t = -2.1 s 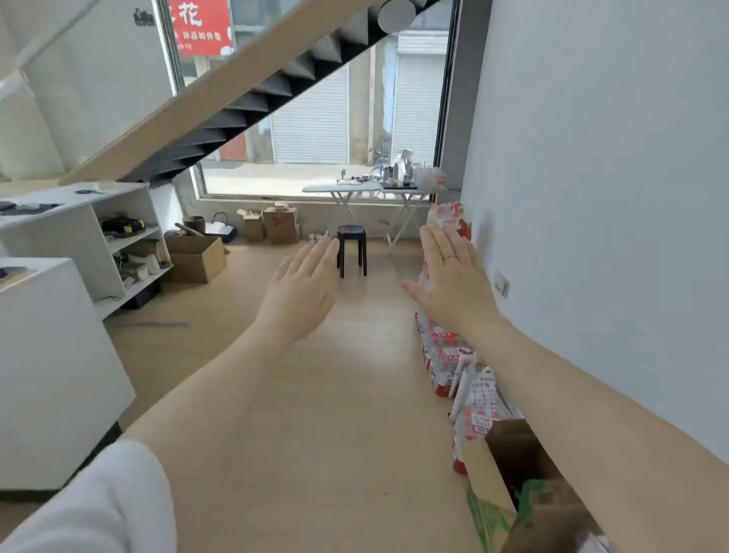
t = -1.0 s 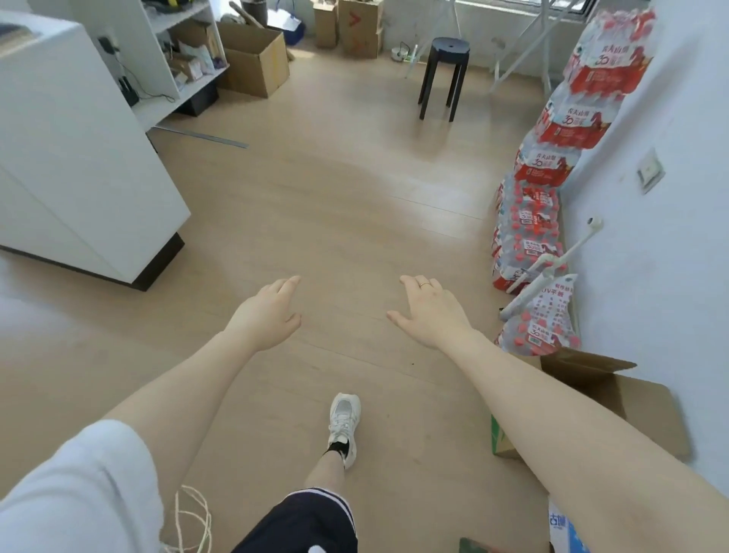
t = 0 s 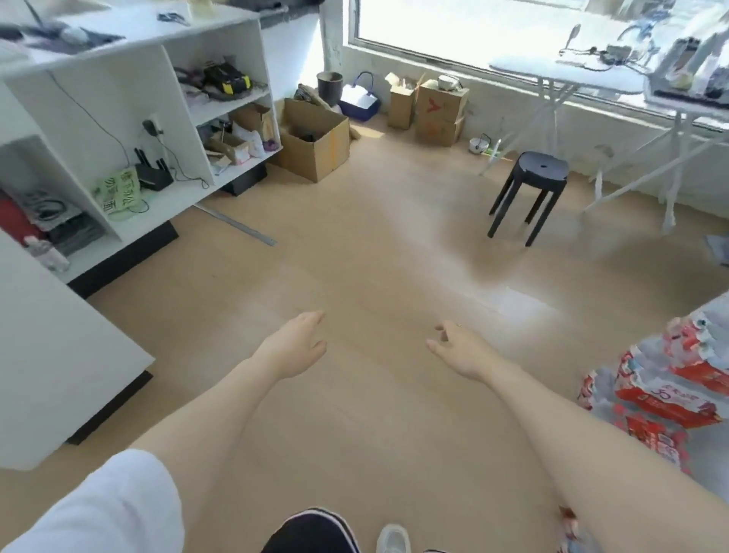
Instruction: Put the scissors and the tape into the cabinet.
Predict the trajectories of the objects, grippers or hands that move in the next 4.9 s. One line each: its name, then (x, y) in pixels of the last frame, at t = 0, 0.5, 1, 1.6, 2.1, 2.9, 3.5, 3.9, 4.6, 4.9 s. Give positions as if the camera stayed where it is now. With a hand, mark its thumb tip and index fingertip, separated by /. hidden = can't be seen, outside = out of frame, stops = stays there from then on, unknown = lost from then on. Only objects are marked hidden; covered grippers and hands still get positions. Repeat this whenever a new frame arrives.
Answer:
dark blue-handled scissors: (173, 18) (173, 18) (173, 18) (173, 18) (173, 18) (182, 31) (193, 28) (219, 32) (245, 81) (230, 79)
roll of clear packing tape: (200, 7) (200, 7) (200, 7) (200, 7) (200, 7) outside outside outside (248, 49) (242, 53)
left hand: (324, 339)/(323, 308) (247, 193)/(243, 188) (278, 103)/(276, 101) (216, 48)/(212, 47) (195, 1)/outside (166, 15)/(178, 16) (174, 28)/(173, 22) (195, 26)/(201, 22) (231, 91)/(230, 84) (223, 83)/(218, 82)
right hand: (427, 340)/(438, 327) (322, 187)/(322, 180) (325, 111)/(329, 110) (244, 50)/(244, 51) outside (206, 6)/(198, 2) (211, 8)/(208, 8) (229, 5)/(227, 3) (252, 59)/(248, 57) (248, 62)/(241, 56)

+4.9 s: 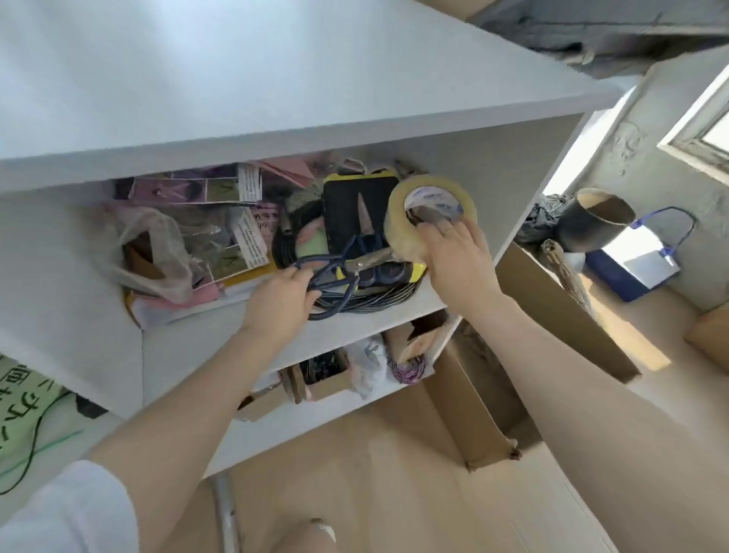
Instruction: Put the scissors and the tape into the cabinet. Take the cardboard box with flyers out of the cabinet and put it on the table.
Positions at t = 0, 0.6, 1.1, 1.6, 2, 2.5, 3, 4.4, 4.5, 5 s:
dark blue-handled scissors: (347, 270) (370, 233) (362, 239) stops
roll of clear packing tape: (429, 217) (424, 207) (385, 198) (391, 198) stops
left hand: (314, 284)/(308, 268) (359, 231)/(343, 218) (326, 225)/(320, 206) (351, 247)/(350, 229) (276, 346)/(277, 321) unknown
right hand: (437, 248)/(421, 217) (434, 227)/(424, 194) (399, 214)/(392, 183) (405, 248)/(399, 234) (369, 309)/(356, 281) unknown

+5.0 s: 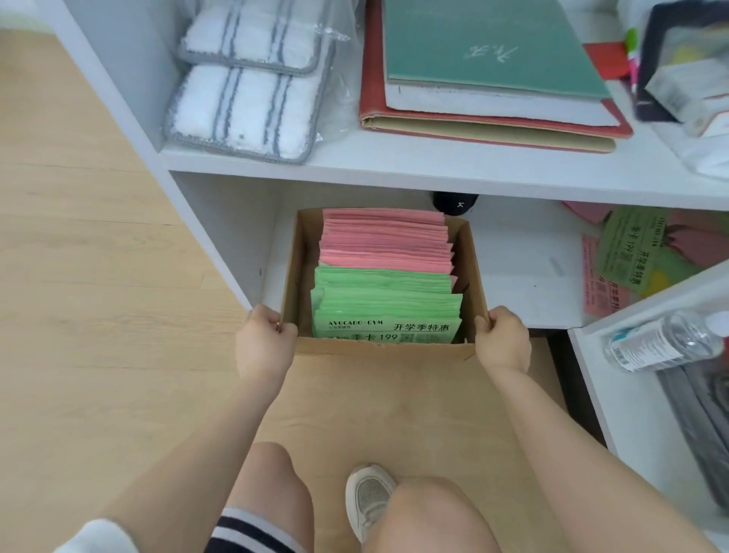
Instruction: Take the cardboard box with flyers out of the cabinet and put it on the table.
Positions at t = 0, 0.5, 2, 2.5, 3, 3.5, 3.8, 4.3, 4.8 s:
left hand: (281, 327)/(279, 322) (292, 277)/(287, 278) unknown
right hand: (484, 316)/(487, 327) (472, 282)/(483, 293) unknown

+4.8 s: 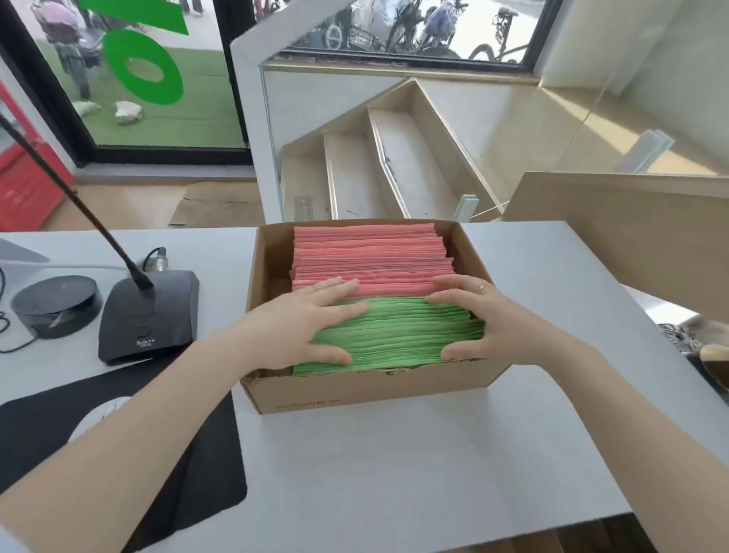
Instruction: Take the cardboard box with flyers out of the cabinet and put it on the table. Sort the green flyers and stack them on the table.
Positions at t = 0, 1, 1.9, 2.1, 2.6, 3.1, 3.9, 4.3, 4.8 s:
bundle of green flyers (199 offer): hidden (377, 347) (438, 300) (481, 358) (465, 462) (487, 436) (612, 397) (581, 299) (528, 263)
left hand: (356, 358)/(376, 301) (352, 349)/(351, 323) (392, 320)/(377, 293) (441, 407)/(422, 389) (423, 506)/(409, 488) (428, 474)/(432, 461) (561, 402)/(564, 380) (559, 276)/(557, 263) (507, 251)/(486, 241)
right hand: (435, 358)/(420, 300) (416, 345)/(408, 327) (531, 293)/(523, 270) (595, 357)/(582, 331) (556, 483)/(557, 437) (563, 463)/(573, 447) (674, 417)/(668, 393) (654, 305)/(653, 289) (598, 246)/(605, 244)

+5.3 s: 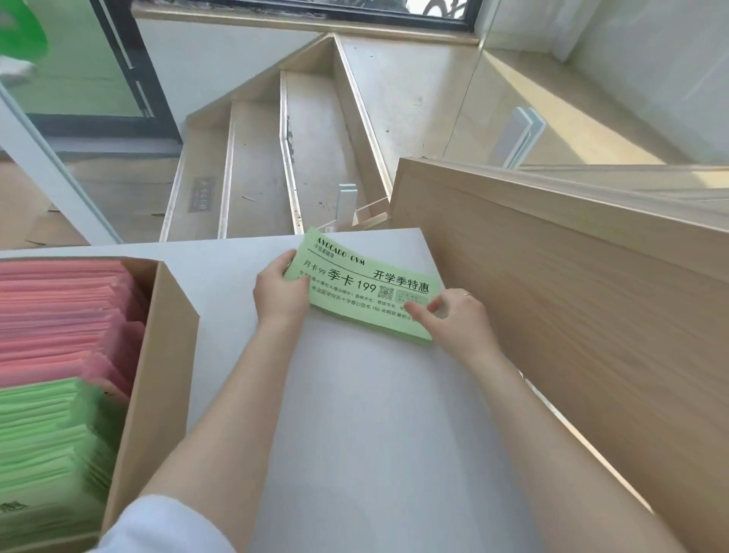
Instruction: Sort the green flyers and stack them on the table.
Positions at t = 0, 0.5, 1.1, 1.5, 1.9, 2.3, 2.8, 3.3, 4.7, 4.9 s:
bundle of green flyers (199 offer): (364, 285) (388, 312) (396, 288) (399, 287) (404, 282) stops
bundle of green flyers (88 offer): (46, 496) (46, 496) (46, 496) (46, 496) (46, 496) (46, 496) outside outside outside outside
left hand: (302, 280)/(299, 249) (359, 267)/(322, 238) (389, 306)/(373, 276) (382, 315)/(382, 268) (159, 415)/(213, 384) outside outside outside outside outside
right hand: (407, 305)/(427, 307) (415, 321)/(424, 296) (433, 306)/(420, 286) (440, 297)/(440, 278) (244, 338)/(213, 349) outside outside outside/(10, 489) outside outside

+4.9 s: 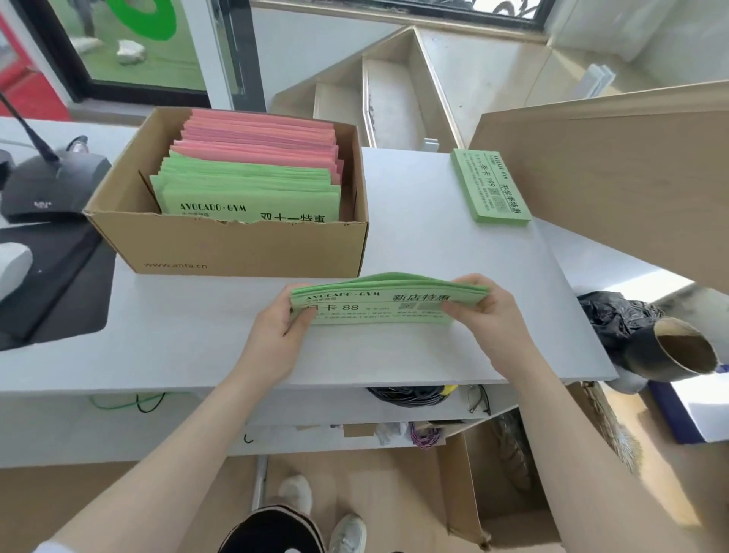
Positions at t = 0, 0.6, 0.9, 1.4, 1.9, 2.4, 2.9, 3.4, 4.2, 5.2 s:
bundle of green flyers (88 offer): (387, 299) (470, 237) (488, 207) (493, 170) (484, 189) (488, 182) stops
bundle of green flyers (365 offer): (248, 205) (248, 205) (248, 205) (248, 205) (248, 205) (248, 205) (248, 205) (230, 211) (242, 223) (277, 340)
left hand: (312, 305)/(326, 291) (444, 186)/(441, 166) (466, 199)/(449, 185) (476, 170)/(488, 146) (473, 179)/(457, 165) (483, 183)/(476, 167) (408, 142)/(425, 127) (185, 182)/(194, 180) (195, 212)/(207, 189) (209, 324)/(199, 313)
right hand: (441, 304)/(447, 294) (508, 269)/(498, 259) (522, 232)/(518, 216) (518, 182)/(518, 171) (514, 187)/(515, 181) (509, 191)/(511, 174) (426, 156)/(412, 149) (267, 194)/(260, 185) (277, 212)/(276, 205) (324, 330)/(339, 311)

